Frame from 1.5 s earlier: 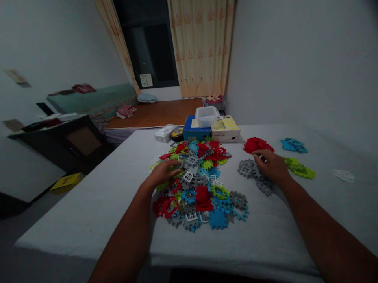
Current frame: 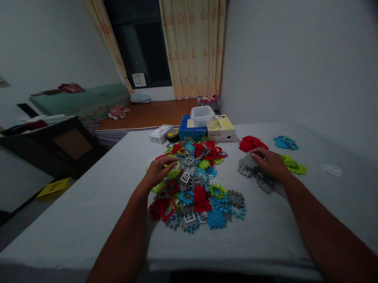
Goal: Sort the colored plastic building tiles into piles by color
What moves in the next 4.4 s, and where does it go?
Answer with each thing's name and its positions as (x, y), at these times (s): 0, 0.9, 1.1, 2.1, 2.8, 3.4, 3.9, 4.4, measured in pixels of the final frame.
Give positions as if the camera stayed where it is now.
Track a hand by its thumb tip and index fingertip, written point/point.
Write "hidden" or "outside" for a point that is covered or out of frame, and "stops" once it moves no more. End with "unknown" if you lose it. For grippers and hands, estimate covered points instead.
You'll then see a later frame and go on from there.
gray tile with window holes: (180, 160) (177, 161) (172, 157) (219, 173) (245, 167) hidden hidden hidden
large red gear tile: hidden hidden hidden hidden (210, 147) (201, 147) (181, 178) (181, 178)
left hand: (177, 164)/(180, 162) (176, 169)/(181, 163) (172, 163)/(175, 158) (197, 177)/(200, 170) (159, 156)/(161, 152) (154, 158)/(156, 154) stops
right hand: (251, 155)/(249, 155) (242, 160)/(238, 158) (240, 161)/(236, 159) (229, 171)/(227, 170) (245, 160)/(243, 161) (207, 153)/(202, 147) (207, 151)/(201, 151) (203, 153)/(201, 143)

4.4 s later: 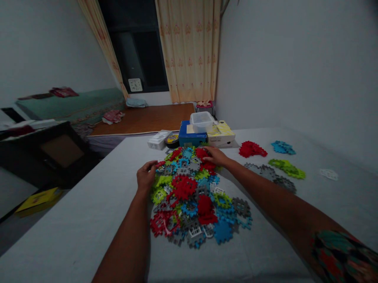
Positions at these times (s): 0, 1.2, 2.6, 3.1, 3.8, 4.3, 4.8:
clear plastic box with white contents: (159, 140) (159, 140) (160, 139) (154, 142) (147, 143) stops
yellow and white cardboard box: (221, 134) (221, 134) (219, 134) (215, 134) (208, 135) stops
solid red tile: (203, 154) (246, 148) (242, 150) hidden hidden hidden hidden
left hand: (155, 166)/(158, 162) (155, 167)/(157, 164) (160, 147)/(152, 138) (154, 149)/(149, 144) (152, 155)/(150, 149) (155, 162)/(157, 157) (147, 169)/(152, 164)
right hand: (204, 160)/(202, 149) (246, 144)/(246, 141) (226, 132)/(226, 133) unknown

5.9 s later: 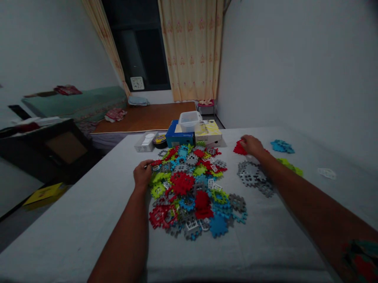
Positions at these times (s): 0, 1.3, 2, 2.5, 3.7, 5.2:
red ring tile: (218, 165) (218, 160) (238, 141) (243, 145) hidden hidden
right hand: (240, 144)/(240, 141) (215, 161)/(214, 160) (241, 140)/(241, 141) (215, 168)/(213, 164) (230, 149)/(232, 146) (201, 175)/(199, 171)

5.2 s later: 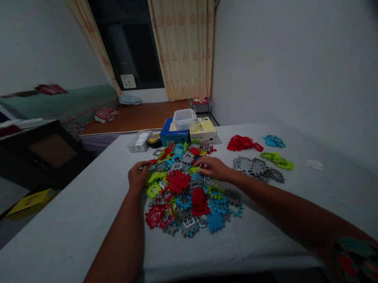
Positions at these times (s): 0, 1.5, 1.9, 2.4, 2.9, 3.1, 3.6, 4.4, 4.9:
small red tile: (258, 147) hidden (255, 144) (247, 140) hidden hidden hidden hidden hidden
red square tile: hidden (174, 187) (174, 187) (174, 187) (175, 187) (176, 173) (210, 142) (222, 143) (222, 143)
gray gear tile: hidden hidden hidden hidden hidden hidden (198, 160) (203, 162) (207, 163)

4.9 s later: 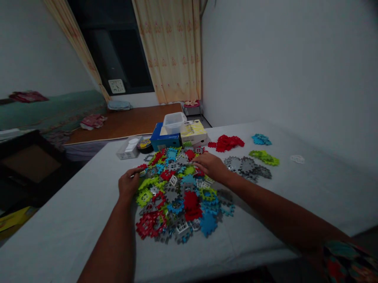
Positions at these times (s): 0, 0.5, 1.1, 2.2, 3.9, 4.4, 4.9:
gray gear tile: (198, 165) (248, 166) stops
red triangular tile: (214, 170) (214, 170) (213, 170) (222, 142) (222, 142) hidden hidden
bunch of lime green tiles: (265, 158) (265, 158) (265, 158) (265, 158) (262, 152) (270, 155) (286, 157)
right hand: (196, 165)/(193, 162) (239, 153)/(238, 155) (214, 176)/(210, 174) (222, 145)/(221, 142) (252, 152)/(252, 148) (268, 147)/(266, 146) (294, 154)/(293, 152)

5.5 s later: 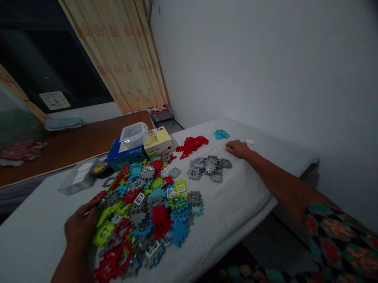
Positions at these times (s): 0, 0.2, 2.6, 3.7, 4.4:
white window tile: (181, 187) (181, 187) (244, 139) (246, 148) hidden
white window tile: (171, 193) (171, 193) (171, 193) (174, 191) (238, 138)
right hand: (225, 149)/(224, 146) (208, 161)/(205, 155) (241, 135)/(239, 135) (179, 195)/(174, 194) (237, 137)/(237, 136)

